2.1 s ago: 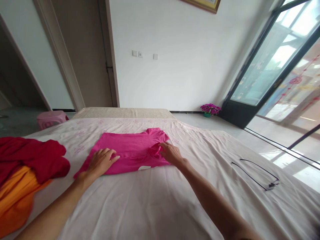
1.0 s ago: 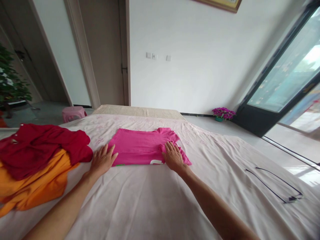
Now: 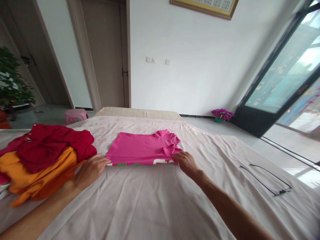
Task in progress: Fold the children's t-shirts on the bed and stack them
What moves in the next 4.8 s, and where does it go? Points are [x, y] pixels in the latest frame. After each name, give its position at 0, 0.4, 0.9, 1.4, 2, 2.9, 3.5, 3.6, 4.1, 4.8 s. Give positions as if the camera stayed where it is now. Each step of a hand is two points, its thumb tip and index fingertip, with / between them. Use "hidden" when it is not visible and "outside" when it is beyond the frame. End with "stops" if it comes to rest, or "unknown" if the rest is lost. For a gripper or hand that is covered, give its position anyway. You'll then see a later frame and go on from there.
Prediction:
pink children's t-shirt: [142, 148] [141, 155] [141, 155] [146, 155] [142, 156] [143, 156] [147, 156] [146, 158] [142, 159] [144, 161]
left hand: [104, 166]/[112, 165] [104, 160]/[107, 158] [107, 156]/[111, 152] [127, 168]/[128, 156] [162, 156]/[161, 157] [171, 165]/[173, 158] [131, 147]/[132, 143] [124, 143]/[127, 140] [124, 137]/[123, 132] [115, 150]/[117, 149]
right hand: [177, 161]/[171, 160] [171, 158]/[165, 156] [161, 159]/[160, 153] [181, 150]/[180, 144] [176, 150]/[178, 151] [176, 151]/[177, 150] [179, 143]/[176, 142] [176, 140]/[173, 136] [169, 136]/[169, 134] [178, 155]/[171, 146]

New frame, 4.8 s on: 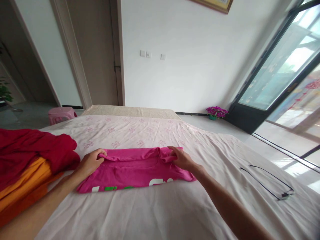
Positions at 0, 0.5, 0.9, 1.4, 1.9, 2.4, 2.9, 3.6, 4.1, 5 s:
left hand: [103, 158]/[105, 156] [98, 162]/[102, 160] [93, 164]/[99, 163] [101, 168]/[109, 166] [97, 164]/[107, 164] [138, 163]/[139, 153] [116, 154]/[120, 154] [125, 162]/[119, 152] [113, 164]/[111, 154] [110, 162]/[106, 161]
right hand: [176, 160]/[168, 149] [183, 168]/[175, 166] [182, 166]/[175, 165] [179, 167]/[173, 167] [166, 163]/[165, 168] [165, 162]/[165, 152] [161, 163]/[159, 155] [157, 162]/[154, 162] [165, 167]/[162, 157] [162, 173]/[160, 161]

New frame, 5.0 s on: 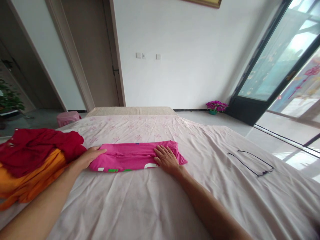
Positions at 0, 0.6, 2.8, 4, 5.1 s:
pink children's t-shirt: [137, 157] [153, 155] [152, 155] [146, 155] [145, 157]
left hand: [111, 150]/[108, 150] [147, 145]/[146, 145] unknown
right hand: [155, 158]/[154, 149] [149, 140]/[144, 145] [158, 139]/[156, 142] [156, 153]/[157, 154] [156, 144]/[155, 138]

